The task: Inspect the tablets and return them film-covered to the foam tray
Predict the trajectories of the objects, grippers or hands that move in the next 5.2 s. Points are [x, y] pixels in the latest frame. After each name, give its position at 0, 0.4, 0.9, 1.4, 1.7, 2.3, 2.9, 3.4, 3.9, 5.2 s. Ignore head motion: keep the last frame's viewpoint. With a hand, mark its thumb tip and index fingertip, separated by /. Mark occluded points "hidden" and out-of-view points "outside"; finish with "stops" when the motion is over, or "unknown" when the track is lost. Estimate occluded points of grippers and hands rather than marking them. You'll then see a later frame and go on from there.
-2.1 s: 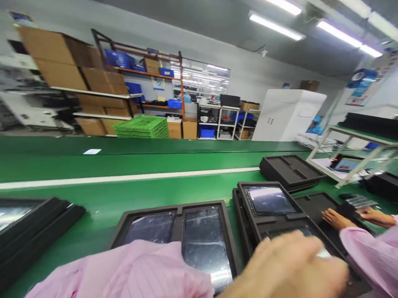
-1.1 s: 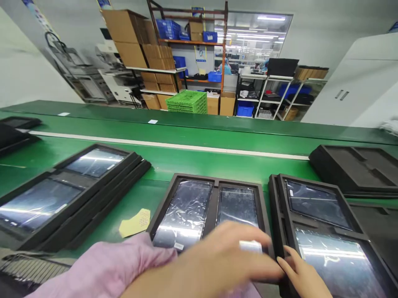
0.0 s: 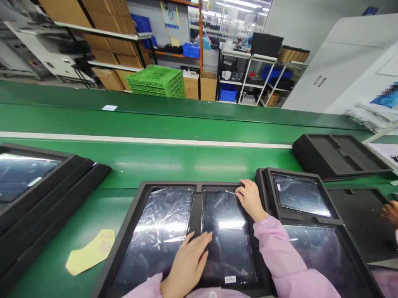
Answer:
black foam tray: [195, 240] [195, 240] [195, 240] [195, 240] [195, 240] [187, 243] [194, 239] stops
dark gray tablet: [157, 236] [157, 236] [157, 236] [157, 236] [157, 236] [158, 238] [163, 236] [163, 236] [163, 236] [165, 239]
clear protective film: [228, 235] [223, 272] [223, 238] [226, 208] [227, 211] [222, 234] [222, 234] [222, 234] [222, 234] hidden
clear protective film: [157, 236] [157, 236] [157, 236] [157, 236] [157, 236] [157, 236] [130, 260] [149, 234] [170, 199] [162, 241]
left hand: [203, 252]/[213, 234] [201, 254]/[204, 258] [195, 231]/[207, 206] [193, 233]/[208, 211] [200, 235]/[213, 226] [125, 265]/[144, 243] [137, 227]/[142, 219] [150, 206]/[145, 184] [150, 206]/[146, 183] [156, 190]/[153, 200]
right hand: [237, 194]/[236, 197] [260, 245]/[248, 245] [244, 240]/[237, 243] [247, 212]/[244, 212] [252, 221]/[248, 217] [205, 202]/[202, 198] [138, 270]/[133, 284] [165, 265]/[150, 264] [190, 204]/[188, 206] [189, 216]/[191, 219]

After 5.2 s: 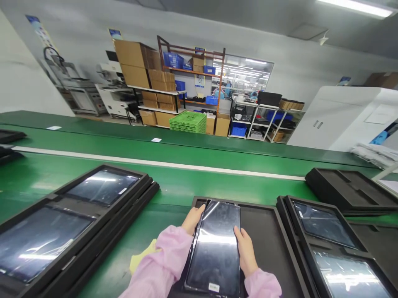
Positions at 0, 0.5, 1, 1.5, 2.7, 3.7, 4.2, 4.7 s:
dark gray tablet: hidden [224, 225] [223, 248] [225, 249] [229, 246] [219, 242] [218, 244] [217, 247]
dark gray tablet: [215, 247] [222, 238] [223, 259] [225, 260] [222, 246] [214, 243] [213, 246] [212, 248]
left hand: [208, 204]/[205, 212] [202, 230]/[198, 217] [203, 262]/[201, 240] [203, 265]/[202, 240] [221, 211]/[218, 202] [218, 200]/[220, 195] [218, 205]/[219, 194] [218, 209]/[219, 193]
right hand: [236, 226]/[235, 231] [230, 245]/[231, 241] [241, 266]/[235, 241] [241, 264]/[235, 239] [224, 235]/[226, 219] [221, 199]/[220, 194] [220, 204]/[220, 193] [220, 209]/[220, 192]

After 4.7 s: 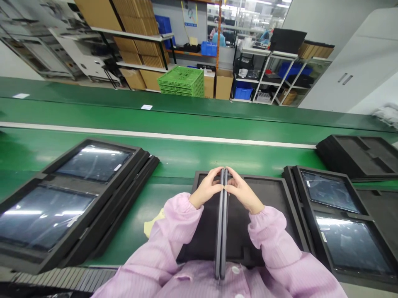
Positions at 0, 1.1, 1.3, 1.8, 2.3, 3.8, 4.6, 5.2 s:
dark gray tablet: [224, 223] [242, 249] [243, 237] [242, 214] [248, 211] [258, 199] [238, 194] [256, 219]
dark gray tablet: [219, 223] [235, 249] [235, 236] [236, 215] [242, 214] [241, 208] [230, 203] [246, 217]
clear protective film: hidden hidden hidden hidden hidden [241, 208] [229, 204] [244, 212]
left hand: [223, 187]/[224, 169] [229, 195]/[244, 185] [231, 184]/[241, 183] [226, 169]/[233, 168] [223, 173]/[230, 168] [231, 180]/[235, 179] [209, 173]/[211, 167] [239, 208]/[244, 221]
right hand: [225, 187]/[226, 167] [245, 192]/[244, 173] [243, 183]/[241, 167] [236, 169]/[234, 159] [232, 171]/[232, 160] [263, 217]/[256, 217] [228, 227]/[227, 225] [249, 258]/[264, 260]

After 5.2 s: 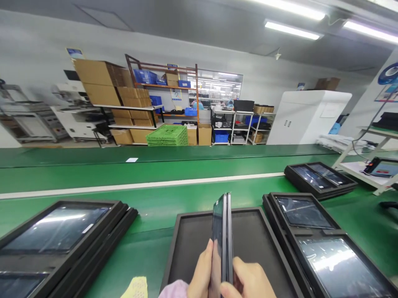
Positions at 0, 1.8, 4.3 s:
dark gray tablet: [229, 244] [225, 245] [259, 248]
dark gray tablet: [220, 244] [185, 250] [221, 244]
clear protective film: [218, 240] [185, 250] hidden
left hand: [214, 238]/[222, 254] [211, 280]/[209, 269] [207, 273]/[210, 263]
right hand: [221, 283]/[236, 284] [204, 288]/outside [216, 260]/[224, 275]

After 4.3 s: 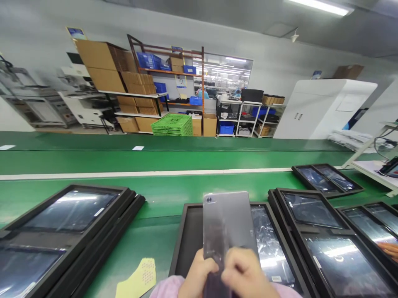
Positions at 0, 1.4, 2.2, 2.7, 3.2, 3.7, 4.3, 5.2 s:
black foam tray: [235, 252] [237, 245] [242, 261] [233, 255] stops
dark gray tablet: [271, 248] [268, 250] [267, 255] [258, 248] stops
dark gray tablet: [229, 240] [214, 234] [218, 262] [206, 255] stops
clear protective film: [271, 248] [268, 250] [267, 255] [258, 248] stops
clear protective film: hidden [214, 234] [218, 262] [206, 255] [207, 252] [182, 234] outside [205, 253]
black foam tray with two tablets: [325, 232] [325, 232] [342, 230] [336, 229] [331, 227] stops
right hand: [225, 256]/[232, 271] [295, 265]/[285, 257] outside unknown

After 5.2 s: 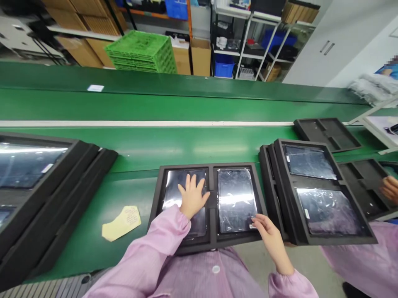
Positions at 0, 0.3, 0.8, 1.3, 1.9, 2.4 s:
clear protective film: [236, 199] [236, 201] [235, 203] [236, 215] [237, 203] [236, 205]
left hand: [208, 194]/[205, 183] [221, 233]/[227, 222] [219, 211]/[221, 200] [222, 216]/[222, 224] [221, 188]/[220, 184] [221, 187]/[221, 184]
right hand: [255, 220]/[254, 216] [259, 208]/[254, 205] [245, 174]/[244, 176] [275, 236]/[267, 207] [256, 198]/[250, 191] [256, 196]/[249, 190]

